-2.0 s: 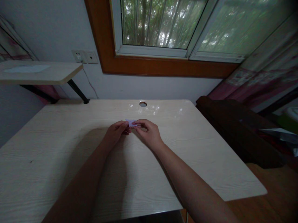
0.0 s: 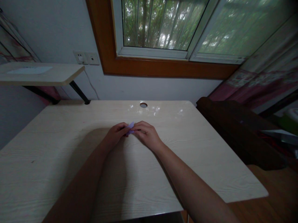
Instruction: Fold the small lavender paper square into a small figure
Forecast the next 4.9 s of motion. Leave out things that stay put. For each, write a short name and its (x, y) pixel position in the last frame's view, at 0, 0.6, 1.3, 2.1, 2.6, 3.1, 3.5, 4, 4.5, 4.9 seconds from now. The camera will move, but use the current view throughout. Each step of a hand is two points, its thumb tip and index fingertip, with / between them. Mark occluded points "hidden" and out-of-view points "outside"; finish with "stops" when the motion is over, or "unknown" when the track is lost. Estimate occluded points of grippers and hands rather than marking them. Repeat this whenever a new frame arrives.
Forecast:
right hand: (134, 131)/(130, 131) (134, 130)/(131, 129) (136, 128)/(135, 127) stops

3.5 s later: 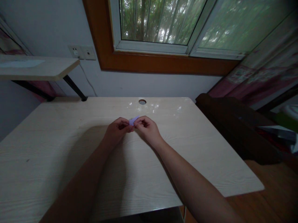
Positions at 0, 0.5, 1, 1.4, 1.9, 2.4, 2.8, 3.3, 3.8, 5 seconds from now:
left hand: (133, 127)/(129, 125) (132, 125)/(131, 128) (132, 125)/(131, 129) (133, 126)/(131, 130) (134, 127)/(131, 131) (134, 127)/(131, 130) (133, 126)/(132, 131) stops

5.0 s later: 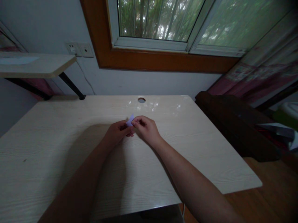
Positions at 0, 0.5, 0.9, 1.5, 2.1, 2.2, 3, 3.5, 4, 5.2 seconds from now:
small folded lavender paper: (130, 121) (130, 121) (130, 122) (131, 121) (131, 120) (131, 120) (131, 120) (136, 117) (132, 119) (133, 119)
left hand: (134, 128)/(133, 130) (133, 127)/(132, 131) (133, 126)/(133, 131) (135, 128)/(133, 131) (133, 127)/(132, 132) (134, 127)/(133, 131) (133, 126)/(133, 131) (130, 123)/(130, 127) (131, 124)/(131, 127) (130, 122)/(130, 124)
right hand: (134, 123)/(133, 124) (134, 123)/(133, 124) (134, 123)/(133, 123) (134, 122)/(134, 122) (133, 124)/(138, 118) (134, 123)/(139, 118) (133, 124)/(137, 114) (138, 118)/(143, 111) (134, 122)/(136, 113) (134, 122)/(136, 118)

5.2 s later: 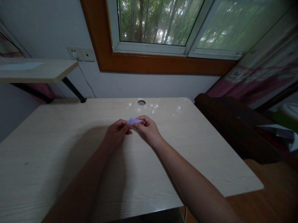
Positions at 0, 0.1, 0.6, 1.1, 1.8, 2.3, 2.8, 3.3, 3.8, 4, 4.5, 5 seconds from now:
small folded lavender paper: (134, 121) (133, 122) (132, 127) (131, 129) (130, 129) (131, 130) (131, 129) (131, 127) (132, 128) (134, 126) (134, 122) (134, 123)
right hand: (135, 125)/(136, 121) (134, 125)/(135, 123) (133, 126)/(134, 125) (133, 127)/(130, 126) (134, 129)/(129, 127) (134, 130)/(128, 127) (132, 127)/(132, 127) (132, 127)/(133, 125) (132, 127)/(132, 125) (134, 126)/(134, 123) (134, 126)/(135, 120) (135, 124)/(137, 117)

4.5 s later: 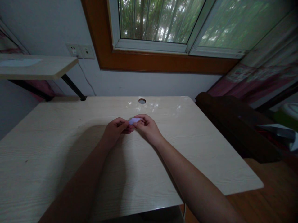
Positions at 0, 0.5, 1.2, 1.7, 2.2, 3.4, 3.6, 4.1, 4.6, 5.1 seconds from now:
left hand: (130, 122)/(129, 125) (133, 126)/(131, 129) (133, 126)/(130, 128) (135, 128)/(132, 130) (136, 128)/(134, 130) (131, 126)/(130, 127) (131, 125)/(130, 127) stops
right hand: (134, 124)/(135, 118) (135, 123)/(137, 116) (134, 124)/(133, 121) (134, 124)/(134, 125) stops

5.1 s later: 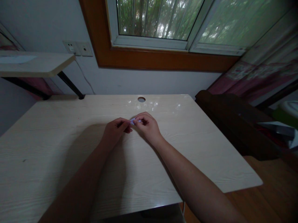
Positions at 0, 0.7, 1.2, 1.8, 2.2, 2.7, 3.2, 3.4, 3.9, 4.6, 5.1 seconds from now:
small folded lavender paper: (133, 121) (133, 122) (134, 120) (132, 118) (132, 118) (133, 121) (132, 121) (132, 121) (129, 119) (127, 120) (126, 123)
left hand: (130, 121)/(131, 125) (129, 121)/(130, 125) (132, 125)/(132, 130) (131, 123)/(131, 129) (133, 125)/(132, 131) (131, 124)/(131, 123) (131, 125)/(129, 123) (132, 124)/(129, 122) (130, 121)/(126, 122) (129, 120)/(124, 122) (128, 121)/(126, 119)
right hand: (135, 121)/(135, 122) (134, 121)/(136, 117) (134, 122)/(137, 115) (134, 123)/(136, 113) (133, 123)/(136, 114) (133, 123)/(137, 117) (133, 124)/(136, 117) (133, 123)/(136, 117) (132, 124)/(134, 122) (132, 125)/(130, 123) (131, 126)/(130, 126)

